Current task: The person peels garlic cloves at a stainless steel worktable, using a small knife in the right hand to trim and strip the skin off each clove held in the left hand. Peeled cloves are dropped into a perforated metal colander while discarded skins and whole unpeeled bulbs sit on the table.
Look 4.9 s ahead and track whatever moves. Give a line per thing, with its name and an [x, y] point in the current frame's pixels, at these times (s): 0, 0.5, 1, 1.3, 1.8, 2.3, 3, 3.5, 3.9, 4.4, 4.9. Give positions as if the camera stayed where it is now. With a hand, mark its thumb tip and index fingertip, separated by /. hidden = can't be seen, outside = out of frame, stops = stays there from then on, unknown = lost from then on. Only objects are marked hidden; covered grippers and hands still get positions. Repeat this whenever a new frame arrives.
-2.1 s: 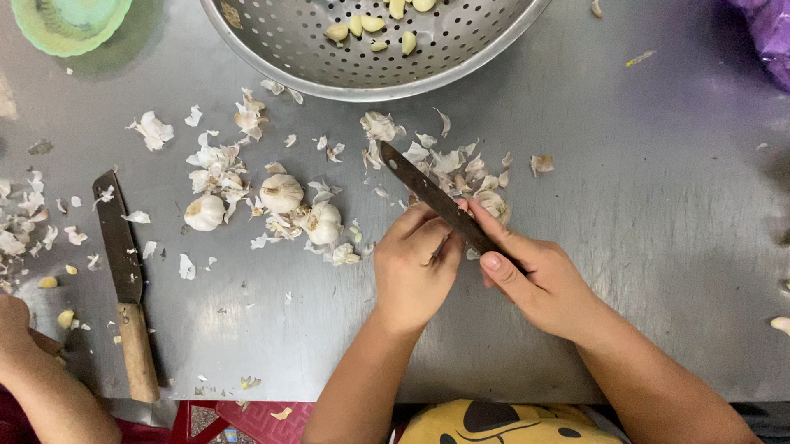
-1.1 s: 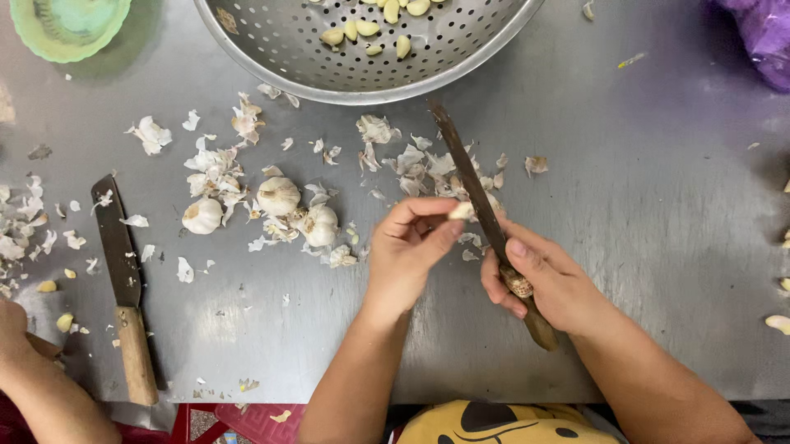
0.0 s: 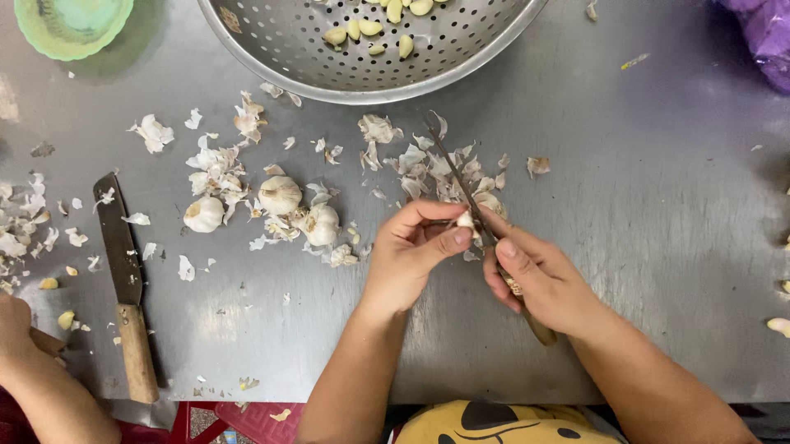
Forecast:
wooden-handled knife: [485, 232] [484, 234] [482, 232] [497, 229] [496, 230] [502, 221] [505, 244] [492, 233] [475, 244] [517, 226] [497, 245]
left hand: [461, 234]/[458, 211] [459, 236]/[457, 214] [464, 238]/[461, 219] [464, 236]/[465, 209] [467, 235]/[467, 211] [454, 222]/[454, 201] [438, 216]/[450, 197] [464, 241]/[457, 184] [460, 239]/[456, 213] [452, 234]/[455, 213] [457, 240]/[456, 218]
right hand: [506, 244]/[475, 209] [517, 251]/[479, 218] [504, 252]/[475, 212] [519, 236]/[471, 231] [522, 236]/[470, 218] [518, 231]/[483, 198] [504, 241]/[488, 193] [515, 245]/[479, 209] [494, 267]/[474, 211] [526, 238]/[503, 190] [511, 257]/[476, 218]

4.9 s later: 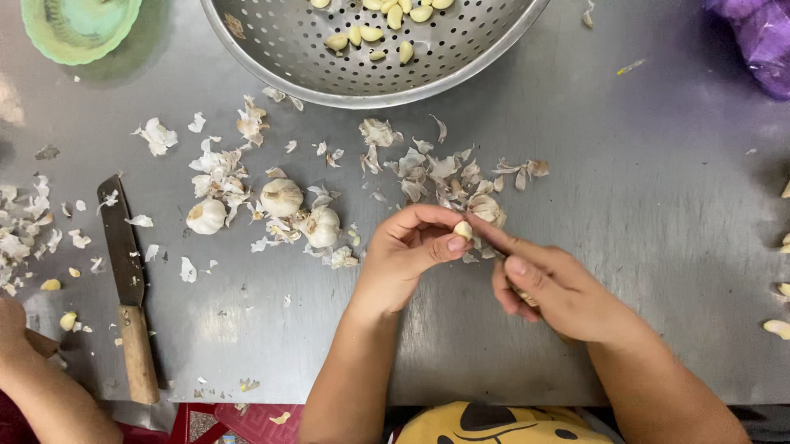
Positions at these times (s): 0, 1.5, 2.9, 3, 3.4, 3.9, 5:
wooden-handled knife: [496, 248] [511, 219] [492, 239] [493, 248] [518, 216] [556, 183] [499, 215]
partial garlic bulb: [485, 210] [485, 210] [485, 210] [485, 210] [485, 210] [485, 210] [480, 244]
left hand: [456, 242]/[456, 220] [453, 239]/[458, 216] [452, 238]/[449, 205] [450, 237]/[445, 208] [446, 233]/[444, 215] [469, 219]/[455, 170] [483, 245]/[481, 226]
right hand: [510, 259]/[475, 220] [533, 233]/[505, 198] [513, 247]/[467, 232] [510, 259]/[476, 222] [537, 215]/[500, 195] [579, 186]/[532, 165] [492, 245]/[486, 205]

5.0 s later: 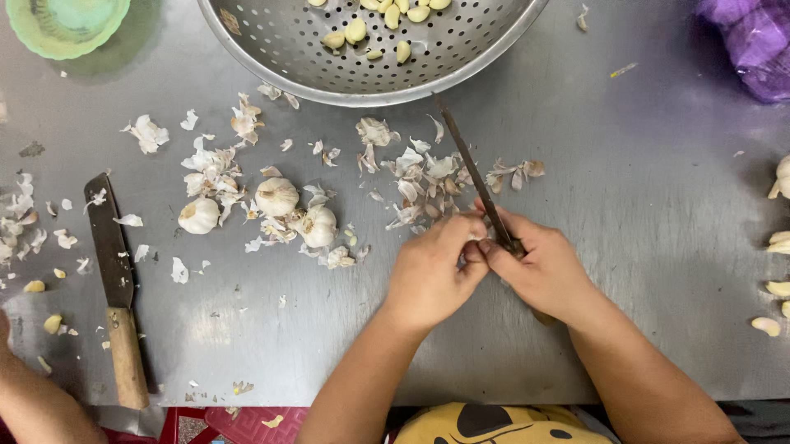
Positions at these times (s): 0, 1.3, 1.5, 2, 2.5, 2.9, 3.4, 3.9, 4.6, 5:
wooden-handled knife: [494, 216] [543, 187] [512, 206] [504, 231] [476, 238] [514, 205] [469, 250] [462, 253] [465, 246] [474, 236]
partial garlic bulb: [475, 244] [464, 219] [441, 205] [459, 228] [462, 218] [452, 214] [455, 225] [444, 242] [453, 247] [464, 250]
left hand: [477, 246]/[475, 226] [466, 243]/[469, 200] [443, 223]/[443, 184] [456, 241]/[467, 206] [449, 220]/[450, 196] [424, 206]/[451, 192] [447, 241]/[445, 215] [448, 257]/[443, 232] [462, 257]/[456, 235] [475, 264]/[456, 243]
right hand: [487, 245]/[481, 205] [575, 185]/[523, 224] [515, 220]/[536, 154] [509, 239]/[482, 198] [497, 258]/[475, 206] [513, 218]/[551, 156] [482, 275]/[482, 204] [480, 277]/[457, 226] [480, 276]/[467, 231] [492, 259]/[471, 246]

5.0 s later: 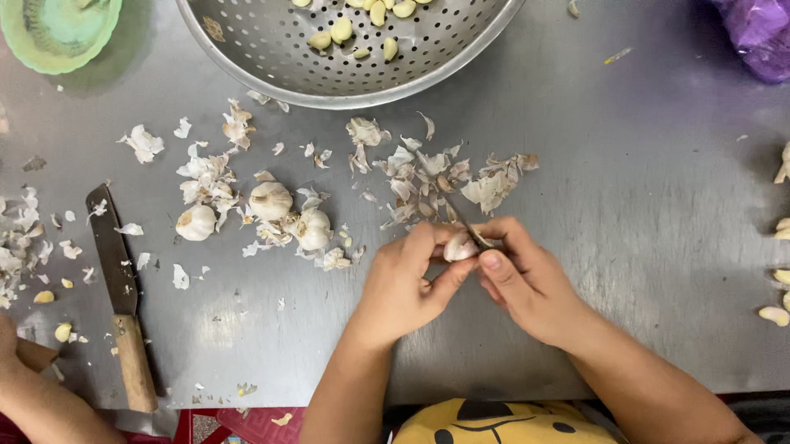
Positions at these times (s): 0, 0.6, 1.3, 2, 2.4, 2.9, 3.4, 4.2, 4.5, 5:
wooden-handled knife: [472, 232] [496, 214] [501, 200] [508, 205] [515, 203] [499, 212] [465, 228] [495, 224] [481, 233] [499, 224]
partial garlic bulb: [460, 247] [460, 216] [442, 204] [474, 240] [477, 238] [453, 235] stops
slender garlic clove: hidden hidden hidden hidden [453, 229] [436, 215] [438, 212] [440, 206] [459, 216] [447, 218]
left hand: [472, 260]/[452, 240] [471, 247]/[455, 185] [442, 227]/[436, 176] [479, 264]/[481, 219] [460, 235]/[465, 216] [422, 204]/[436, 197] [444, 223]/[446, 210] [441, 213]/[434, 199] [453, 223]/[446, 213] [445, 228]/[437, 212]
right hand: [490, 255]/[469, 242] [515, 218]/[485, 225] [508, 207]/[494, 178] [485, 245]/[474, 236] [482, 248]/[474, 232] [488, 238]/[481, 219] [486, 252]/[465, 206] [515, 235]/[479, 201] [503, 242]/[469, 209] [518, 232]/[479, 199]

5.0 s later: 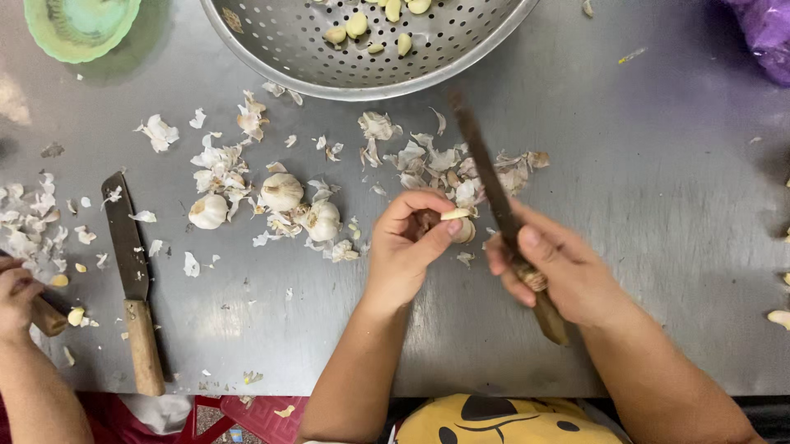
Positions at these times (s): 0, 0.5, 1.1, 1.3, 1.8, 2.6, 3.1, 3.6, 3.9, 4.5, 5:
wooden-handled knife: [507, 222] [496, 227] [489, 229] [492, 229] [484, 233] [481, 230] [473, 244] [537, 198] [526, 198] [477, 232] [482, 234]
slender garlic clove: [456, 215] [466, 214] [465, 206] [454, 215] [465, 218] [449, 212] [425, 172] [400, 128] hidden hidden hidden
left hand: [453, 224]/[446, 208] [464, 227]/[454, 218] [457, 219]/[457, 200] [457, 223]/[452, 205] [464, 228]/[458, 212] [442, 218]/[445, 210] [445, 227]/[451, 221] [410, 165]/[397, 120] [417, 170]/[405, 109] [447, 224]/[447, 205] [444, 222]/[455, 215]
right hand: [526, 230]/[488, 196] [524, 230]/[478, 240] [511, 239]/[473, 227] [514, 240]/[483, 213] [504, 246]/[474, 213] [501, 259]/[476, 210] [501, 271]/[480, 223] [553, 204]/[516, 179] [542, 202]/[509, 172] [496, 252]/[470, 213] [509, 256]/[473, 218]

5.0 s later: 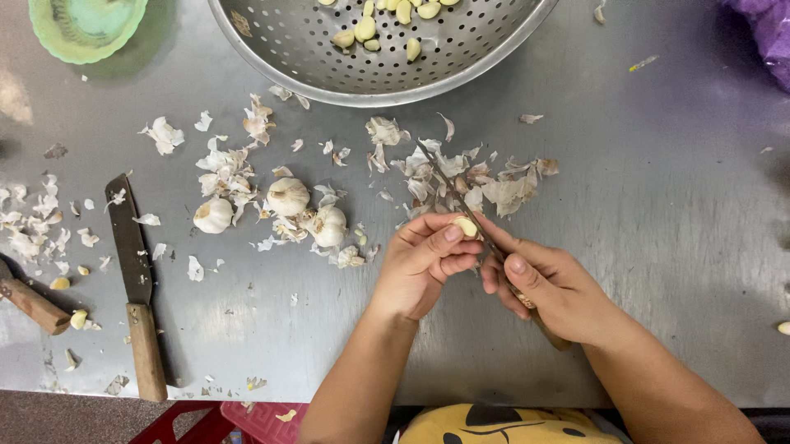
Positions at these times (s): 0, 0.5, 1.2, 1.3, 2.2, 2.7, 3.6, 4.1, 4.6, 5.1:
small garlic clove: [465, 227] [468, 231] [394, 46] stops
left hand: [450, 228]/[461, 221] [449, 232]/[466, 227] [464, 234]/[459, 200] [462, 232]/[460, 206] [464, 241]/[462, 209] [461, 240]/[460, 208] [458, 243]/[457, 221] [453, 241]/[456, 218] [451, 244]/[456, 223] [452, 242]/[455, 224]
right hand: [515, 263]/[479, 224] [516, 264]/[482, 224] [516, 253]/[485, 214] [513, 252]/[475, 221] [522, 241]/[474, 230] [493, 264]/[477, 215] [506, 262]/[469, 227] [517, 254]/[476, 220] [511, 263]/[475, 227] [497, 265]/[472, 220]

